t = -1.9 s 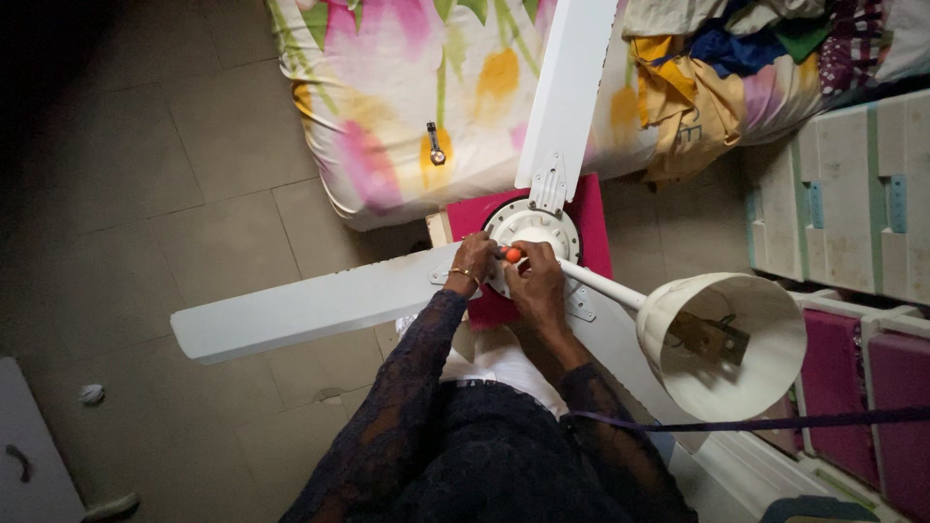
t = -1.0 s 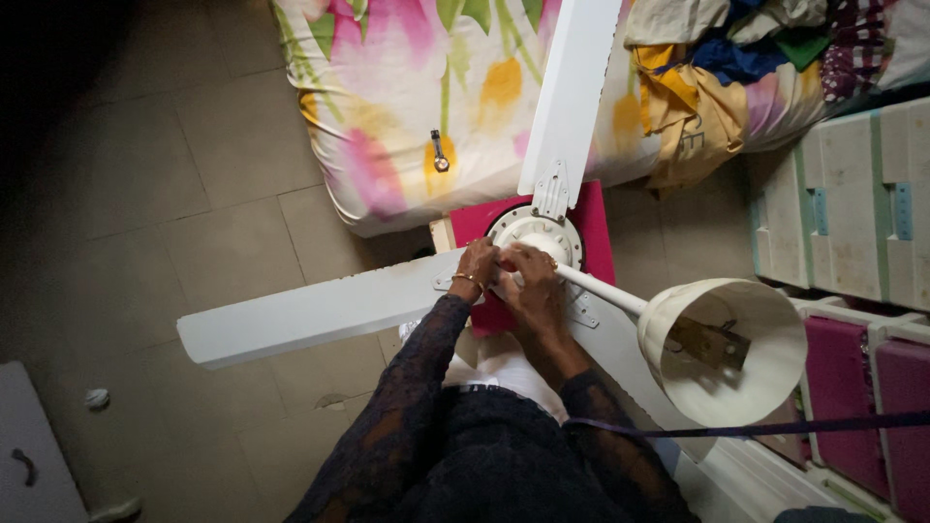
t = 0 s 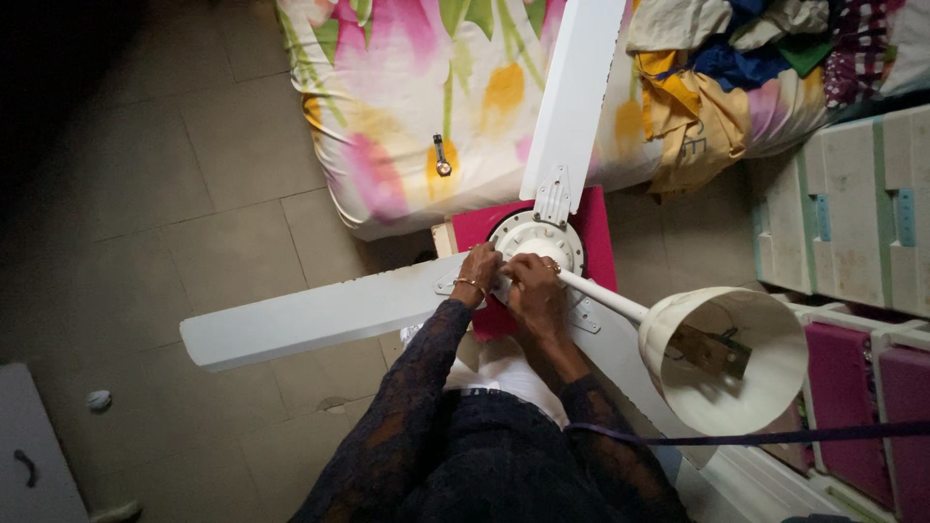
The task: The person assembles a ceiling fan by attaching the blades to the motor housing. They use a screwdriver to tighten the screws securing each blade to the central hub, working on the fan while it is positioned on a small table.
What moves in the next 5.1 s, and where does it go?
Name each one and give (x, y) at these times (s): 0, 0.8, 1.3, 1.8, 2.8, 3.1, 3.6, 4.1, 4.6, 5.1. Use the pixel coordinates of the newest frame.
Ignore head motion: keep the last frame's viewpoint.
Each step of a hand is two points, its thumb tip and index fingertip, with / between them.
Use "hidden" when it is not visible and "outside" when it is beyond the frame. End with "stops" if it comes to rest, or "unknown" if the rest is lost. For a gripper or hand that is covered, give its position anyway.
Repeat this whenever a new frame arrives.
screwdriver with orange and black handle: (507, 270) (503, 290) (507, 283) (508, 278) (550, 301) (533, 308) (544, 326) (532, 305) hidden hidden
left hand: (497, 270)/(495, 265) (494, 265)/(495, 264) (499, 268)/(495, 266) (498, 270)/(496, 266) (476, 269)/(475, 252) (486, 264)/(491, 261) (483, 261)/(486, 262) (488, 272)/(484, 258) (451, 352)/(439, 338) (413, 314)/(412, 309)
right hand: (513, 282)/(503, 269) (494, 301)/(495, 290) (513, 296)/(503, 283) (514, 290)/(507, 278) (535, 305)/(547, 281) (527, 305)/(541, 284) (536, 319)/(550, 297) (524, 305)/(528, 298) (488, 259)/(491, 258) (476, 269)/(477, 265)

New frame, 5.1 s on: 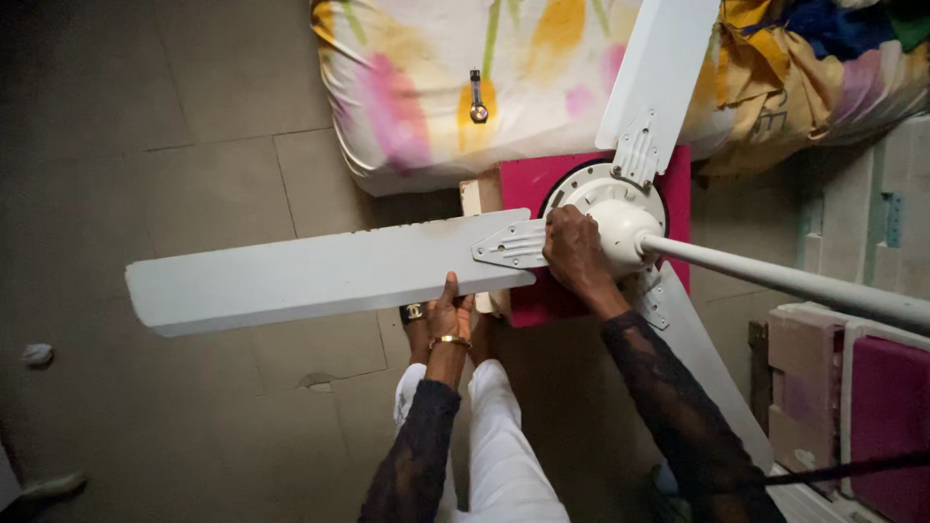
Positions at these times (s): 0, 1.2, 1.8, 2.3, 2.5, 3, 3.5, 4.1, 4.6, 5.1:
screwdriver with orange and black handle: hidden hidden hidden hidden hidden hidden hidden (578, 326) (605, 321) (631, 316)
left hand: (452, 278)/(448, 274) (452, 275)/(441, 269) (454, 270)/(445, 268) (452, 270)/(447, 266) (452, 268)/(446, 264) (425, 269)/(424, 266) (425, 278)/(423, 278) (425, 275)/(421, 281) (424, 274)/(416, 271) (421, 272)/(416, 270)
right hand: (550, 229)/(551, 224) (549, 237)/(555, 222) (557, 259)/(555, 254) (553, 254)/(553, 250) (560, 272)/(557, 260) (556, 254)/(557, 249) (558, 256)/(558, 255) (555, 251)/(558, 251) (557, 258)/(554, 253) (548, 254)/(550, 248)

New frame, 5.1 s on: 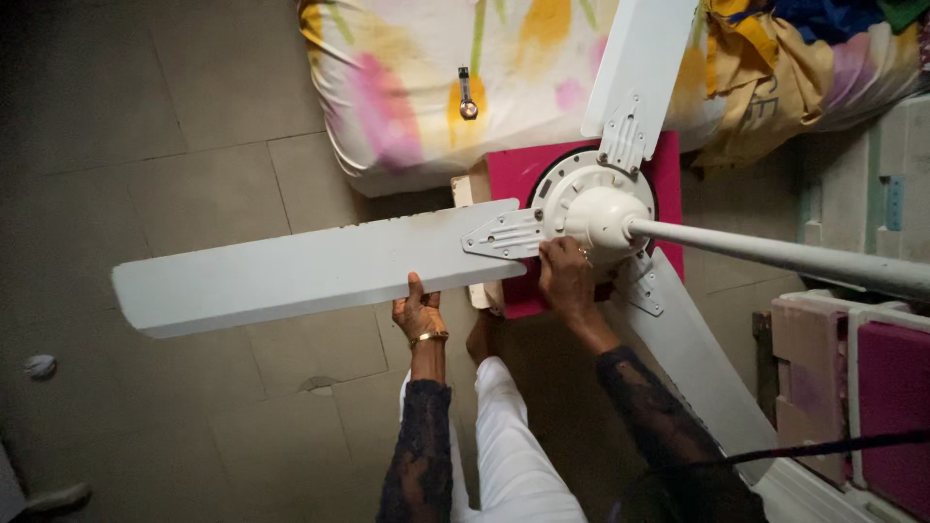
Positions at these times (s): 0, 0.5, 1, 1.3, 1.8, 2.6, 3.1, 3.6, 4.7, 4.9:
white three-blade ceiling fan: (594, 214) (591, 220) (584, 223) (588, 219) (576, 222) (571, 228) (559, 220) (538, 230) (546, 234) (558, 220)
screwdriver with orange and black handle: (629, 313) (654, 308) (674, 325) (691, 362) (678, 390) (571, 453) (542, 448) (476, 449) (419, 384) (442, 368)
left hand: (412, 276)/(407, 274) (423, 286)/(422, 284) (487, 309)/(482, 299) (473, 311)/(469, 303) (517, 334)/(516, 326) (520, 391)/(515, 363) (486, 449)/(487, 417) (422, 440)/(423, 410) (332, 331)/(334, 311) (327, 307)/(330, 283)
right hand: (541, 253)/(542, 247) (642, 287)/(650, 276) (641, 249)/(645, 266) (646, 301)/(669, 288) (631, 336)/(656, 318) (549, 370)/(583, 360) (523, 363)/(559, 357) (473, 358)/(494, 367) (425, 318)/(429, 331) (449, 310)/(451, 315)

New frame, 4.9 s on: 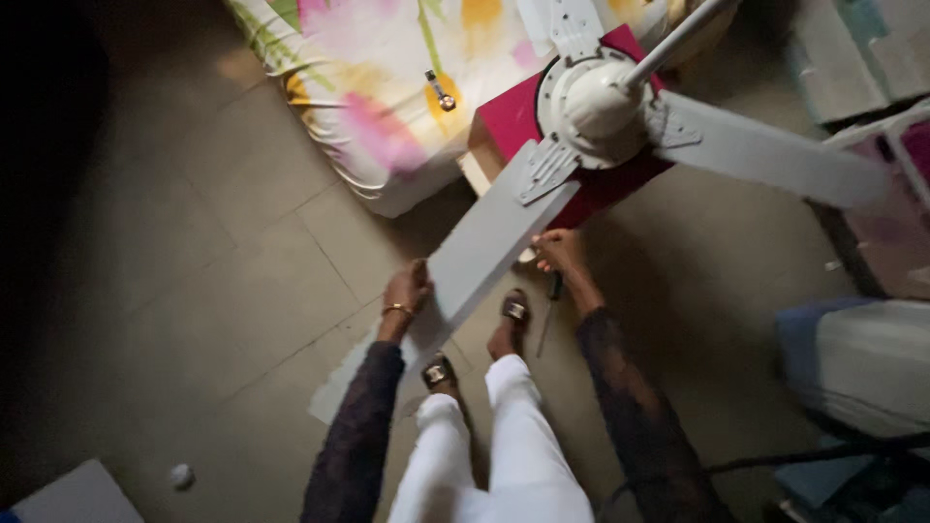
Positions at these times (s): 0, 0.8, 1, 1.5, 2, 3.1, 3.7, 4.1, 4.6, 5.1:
white three-blade ceiling fan: (597, 110) (617, 99) (619, 112) (626, 100) (636, 94) stops
screwdriver with orange and black handle: (552, 295) (624, 144) (653, 140) (646, 107) (644, 90) (605, 91) (602, 86) (597, 85) (592, 84) (674, 100)
left hand: (429, 282)/(423, 261) (522, 190)/(500, 169) (521, 187)/(504, 186) (537, 156)/(530, 137) (585, 129)/(587, 116) (584, 126)/(585, 119) (584, 126)/(587, 122) (583, 129)/(582, 121) (580, 131)/(581, 122) (606, 143)/(605, 130)
right hand: (536, 239)/(539, 246) (650, 154)/(648, 151) (653, 145)/(659, 134) (651, 111)/(653, 99) (649, 98)/(649, 84) (613, 107)/(611, 102) (614, 108)/(616, 100) (604, 93)/(604, 85) (605, 102)/(602, 100) (677, 104)/(673, 94)

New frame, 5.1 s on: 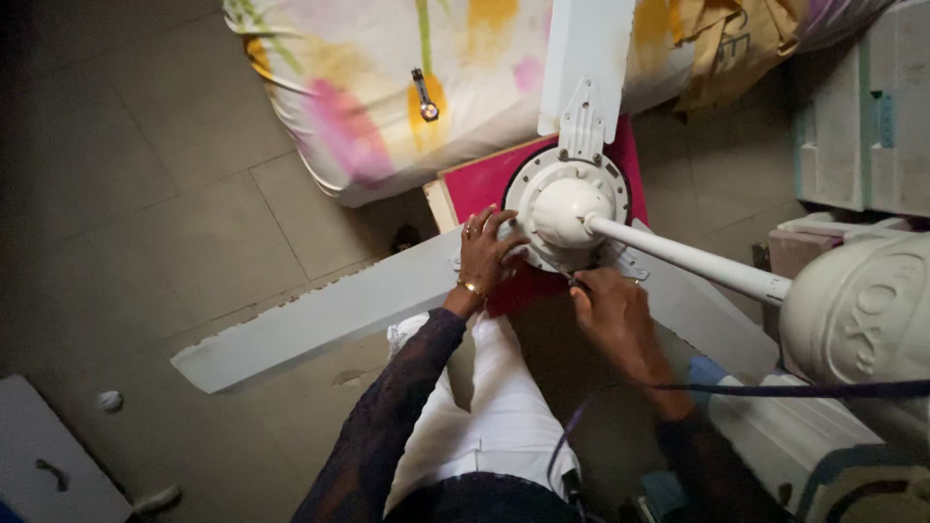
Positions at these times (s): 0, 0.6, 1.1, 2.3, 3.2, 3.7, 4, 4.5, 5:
screwdriver with orange and black handle: (573, 282) (554, 277) (543, 265) (535, 272) (545, 273) (581, 284) (521, 250) (510, 258) (557, 267)
left hand: (521, 254)/(522, 243) (518, 257)/(521, 250) (521, 258)/(523, 254) (518, 259)/(517, 246) (459, 235)/(433, 250) stops
right hand: (572, 289)/(575, 272) (553, 285)/(558, 272) (553, 289)/(546, 282) (535, 288)/(539, 275) (542, 283)/(544, 265) (579, 291)/(578, 274) (515, 259)/(523, 250) (525, 274)/(522, 258) (555, 291)/(563, 262)

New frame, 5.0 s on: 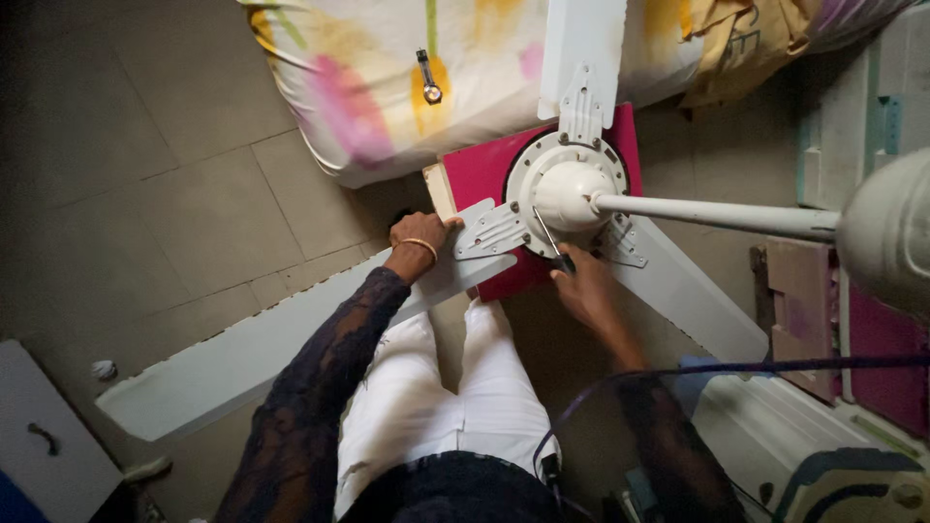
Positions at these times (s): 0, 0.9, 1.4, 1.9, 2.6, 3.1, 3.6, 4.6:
screwdriver with orange and black handle: (557, 250) (559, 251) (551, 256) (526, 258) (531, 252) (530, 260) (523, 250) (528, 243)
right hand: (554, 273)/(563, 245) (564, 263)/(567, 262) (551, 265)/(558, 257) (532, 280)/(528, 276) (544, 262)/(547, 269) (547, 273)/(553, 278) (535, 268)/(540, 268) (540, 269)/(543, 260)

